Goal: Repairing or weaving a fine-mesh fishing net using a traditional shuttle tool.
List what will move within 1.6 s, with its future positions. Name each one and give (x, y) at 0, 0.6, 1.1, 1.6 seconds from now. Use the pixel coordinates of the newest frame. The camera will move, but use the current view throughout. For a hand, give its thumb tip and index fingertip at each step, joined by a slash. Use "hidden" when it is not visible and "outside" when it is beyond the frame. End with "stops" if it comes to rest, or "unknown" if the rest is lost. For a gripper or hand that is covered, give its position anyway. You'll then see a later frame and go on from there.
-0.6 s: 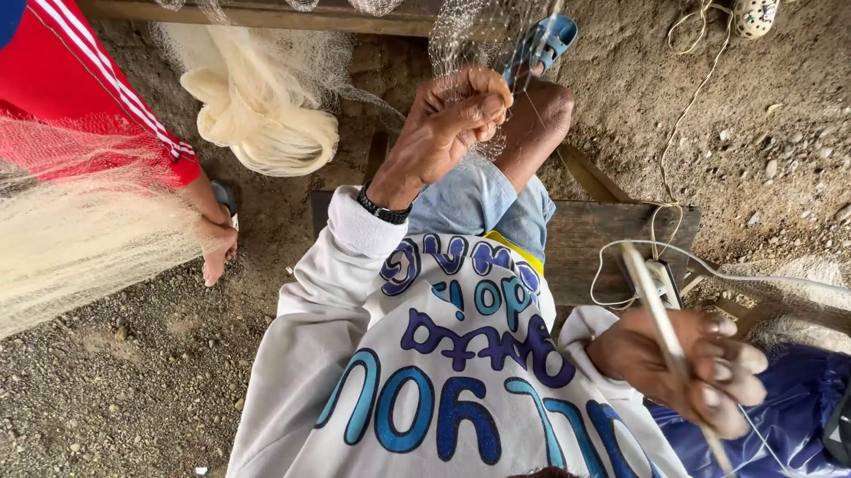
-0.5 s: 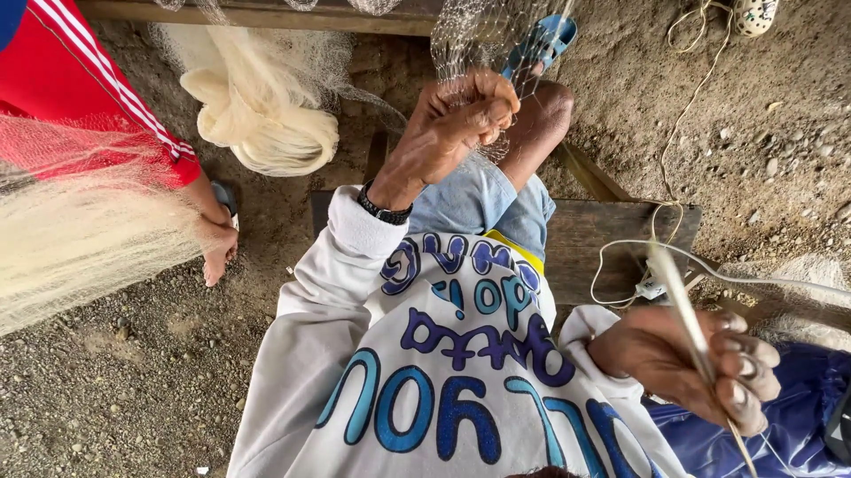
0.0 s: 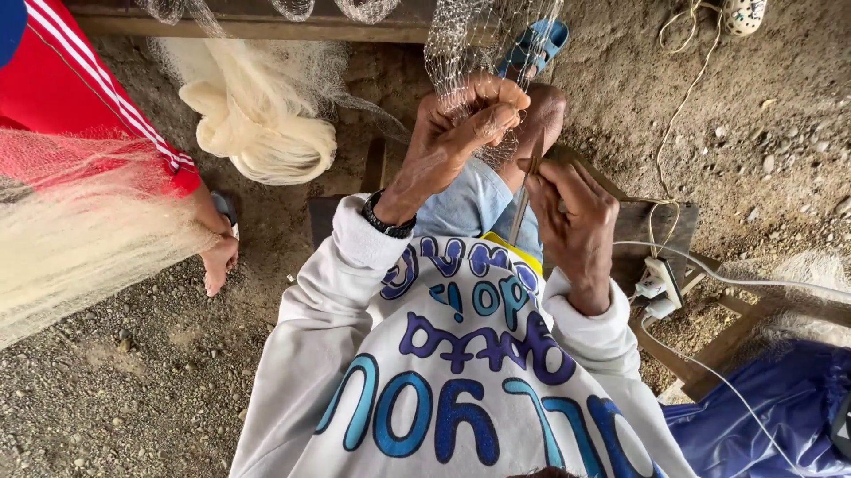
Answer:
thin wooden netting shuttle: (527, 189) (539, 139) (532, 108) (618, 68)
left hand: (511, 110)/(523, 105) (514, 116)/(526, 108) (525, 124)/(533, 114) (536, 112)/(529, 96)
right hand: (531, 174)/(534, 184) (543, 143)/(537, 148) (556, 119)/(567, 97) (654, 72)/(650, 73)

